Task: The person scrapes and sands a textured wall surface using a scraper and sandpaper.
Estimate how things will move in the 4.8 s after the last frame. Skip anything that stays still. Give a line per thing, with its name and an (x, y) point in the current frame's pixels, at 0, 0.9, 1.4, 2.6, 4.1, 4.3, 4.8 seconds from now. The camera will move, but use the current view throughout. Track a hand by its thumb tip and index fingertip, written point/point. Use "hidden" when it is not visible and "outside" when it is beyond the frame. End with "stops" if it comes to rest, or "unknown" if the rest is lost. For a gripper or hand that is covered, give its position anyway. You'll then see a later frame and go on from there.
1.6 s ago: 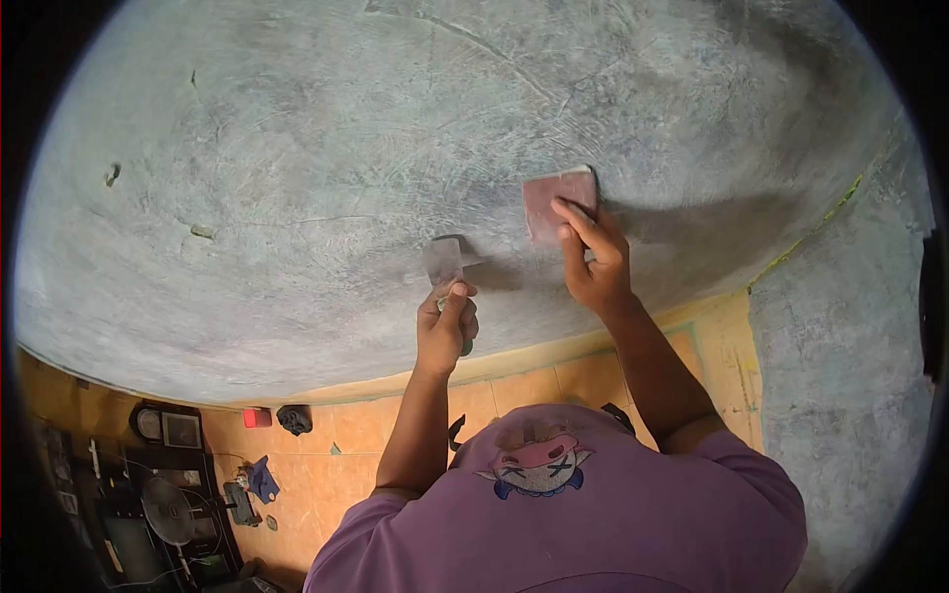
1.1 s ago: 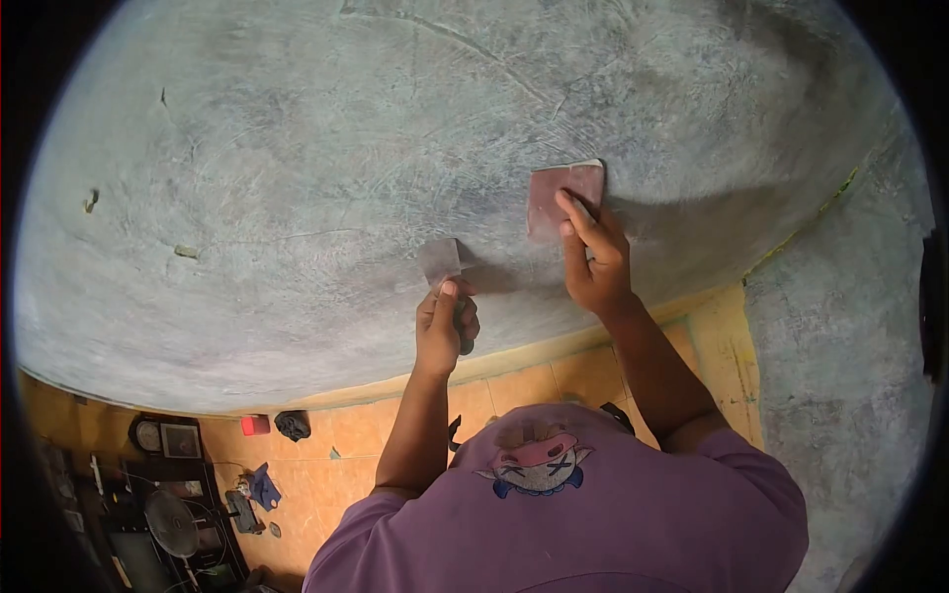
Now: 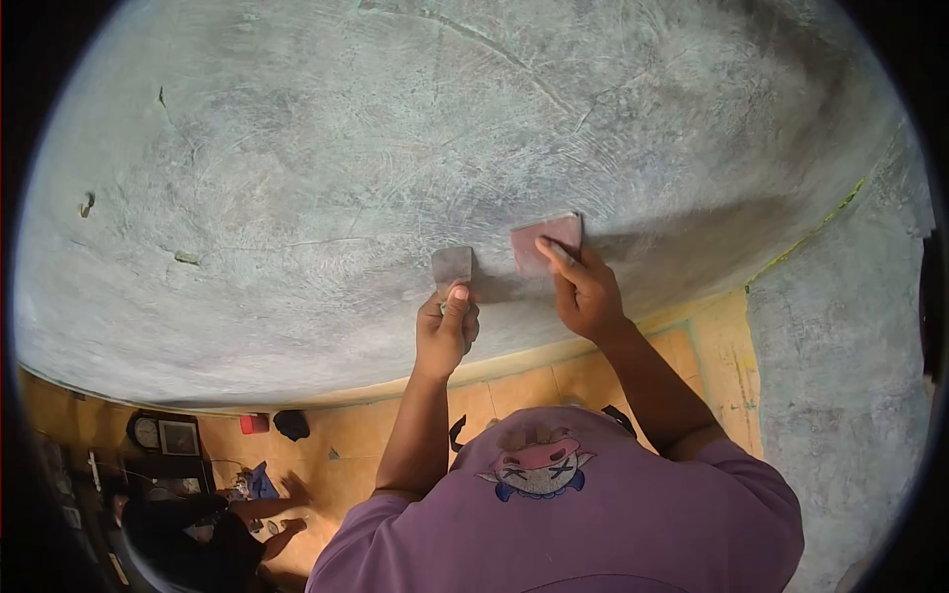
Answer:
metal scraper with green handle: (452, 283) (454, 283) (455, 285) (415, 310) (405, 307) stops
folded reddish-brown sandpaper: (546, 245) (533, 227) (539, 240) (476, 248) (461, 246) (476, 251) (495, 267)
left hand: (460, 286)/(474, 300) (460, 288)/(476, 301) (461, 288)/(476, 303) (421, 316)/(440, 325) (412, 314)/(428, 321) stops
right hand: (567, 264)/(544, 237) (554, 253)/(532, 220) (552, 264)/(532, 235) (495, 276)/(467, 253) (477, 271)/(453, 246) (483, 272)/(461, 247) (498, 291)/(487, 262)

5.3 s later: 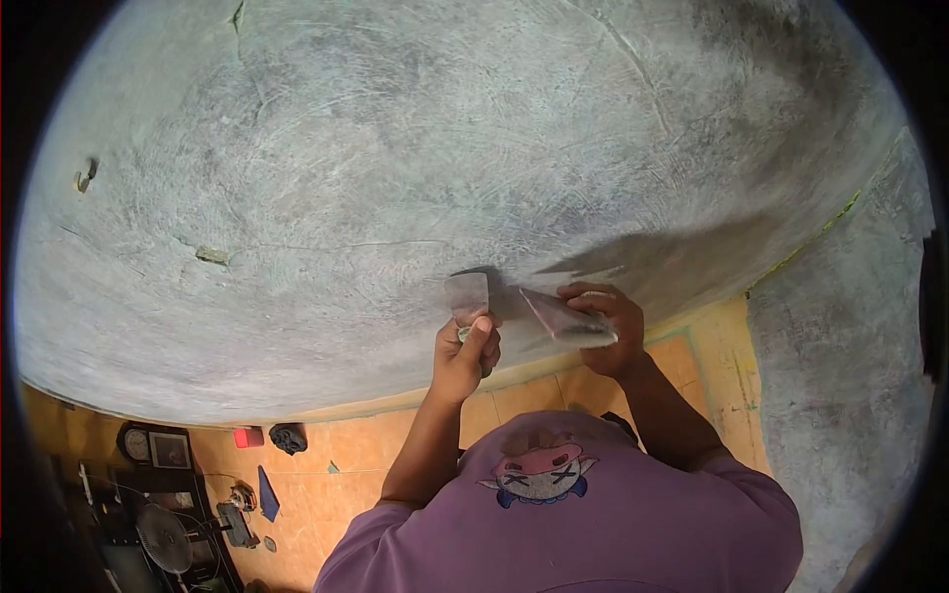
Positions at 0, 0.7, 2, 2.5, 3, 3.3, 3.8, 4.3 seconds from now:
metal scraper with green handle: (470, 314) (494, 320) (517, 310) (501, 315) (480, 324) (483, 323) (483, 325) (480, 316)
folded reddish-brown sandpaper: (569, 320) (569, 315) (634, 246) (614, 258) (602, 256) (572, 256) (579, 278) (585, 269)
left hand: (481, 318)/(494, 326) (542, 329)/(525, 327) (537, 313)/(539, 320) (521, 318)/(522, 327) (500, 326)/(503, 335) (503, 327)/(504, 338) (504, 329)/(506, 338) (483, 320)/(502, 330)
right hand: (568, 323)/(572, 303) (595, 308)/(583, 297) (623, 256)/(623, 232) (611, 263)/(599, 241) (594, 262)/(584, 245) (576, 264)/(567, 251) (573, 273)/(575, 253) (579, 270)/(574, 249)

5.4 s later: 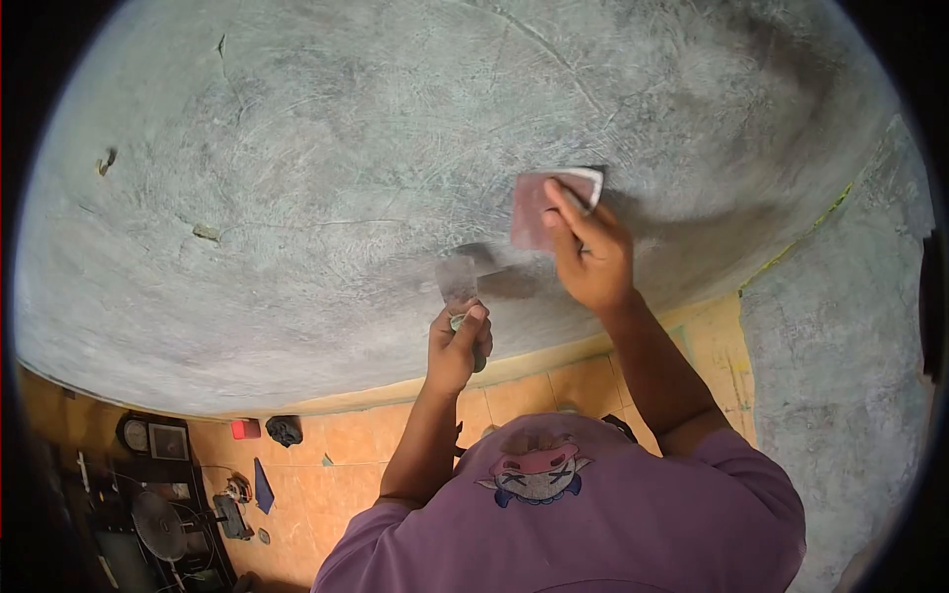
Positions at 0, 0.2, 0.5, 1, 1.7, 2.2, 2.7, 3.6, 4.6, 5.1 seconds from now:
metal scraper with green handle: (461, 302) (454, 298) (457, 279) (466, 266) (464, 258) (458, 254) (456, 264) stops
folded reddish-brown sandpaper: (553, 209) (546, 237) (549, 197) (542, 213) (564, 140) (561, 137) (538, 176) (542, 186) (556, 194) (570, 186)
left hand: (477, 308)/(480, 315) (472, 305)/(477, 310) (465, 292)/(476, 286) (472, 282)/(482, 271) (470, 272)/(483, 263) (469, 269)/(479, 266) (465, 276)/(474, 272) (466, 271)/(473, 263) unknown
right hand: (555, 223)/(549, 195) (548, 239)/(541, 214) (554, 206)/(548, 174) (548, 213)/(541, 180) (563, 153)/(560, 113) (561, 154)/(557, 115) (543, 184)/(534, 151) (549, 187)/(544, 154) (556, 194)/(547, 164) (567, 186)/(563, 153)

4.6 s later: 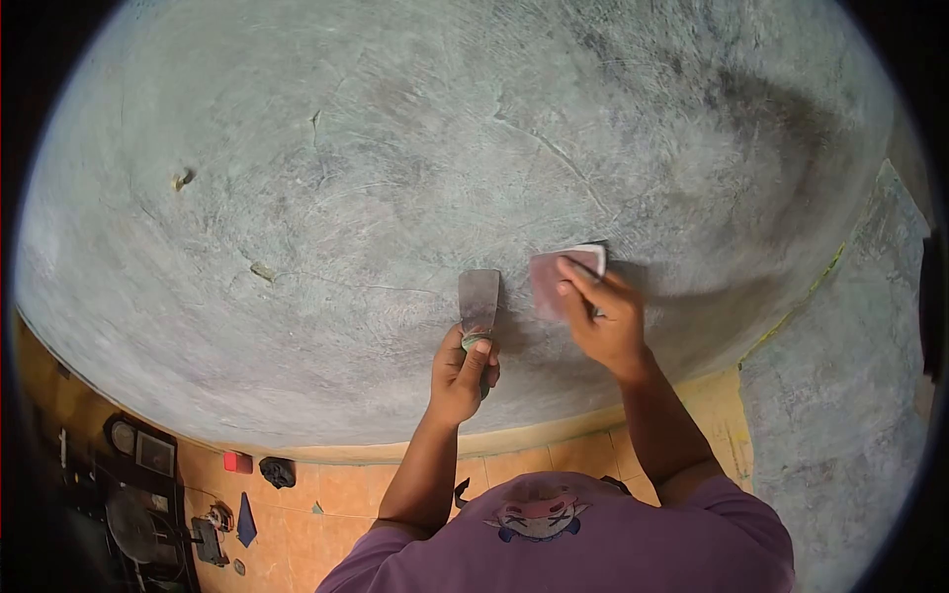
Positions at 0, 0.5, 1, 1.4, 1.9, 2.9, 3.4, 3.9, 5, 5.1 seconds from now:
folded reddish-brown sandpaper: (566, 280) (578, 274) (582, 258) (579, 266) (579, 235) (554, 280) (565, 285) (580, 282) (587, 260) (581, 287)
right hand: (567, 280)/(561, 255) (576, 273)/(574, 247) (580, 261)/(577, 233) (570, 274)/(567, 248) (577, 242)/(575, 212) (557, 281)/(554, 257) (566, 284)/(563, 262) (578, 283)/(576, 261) (590, 263)/(589, 239) (585, 283)/(584, 261)

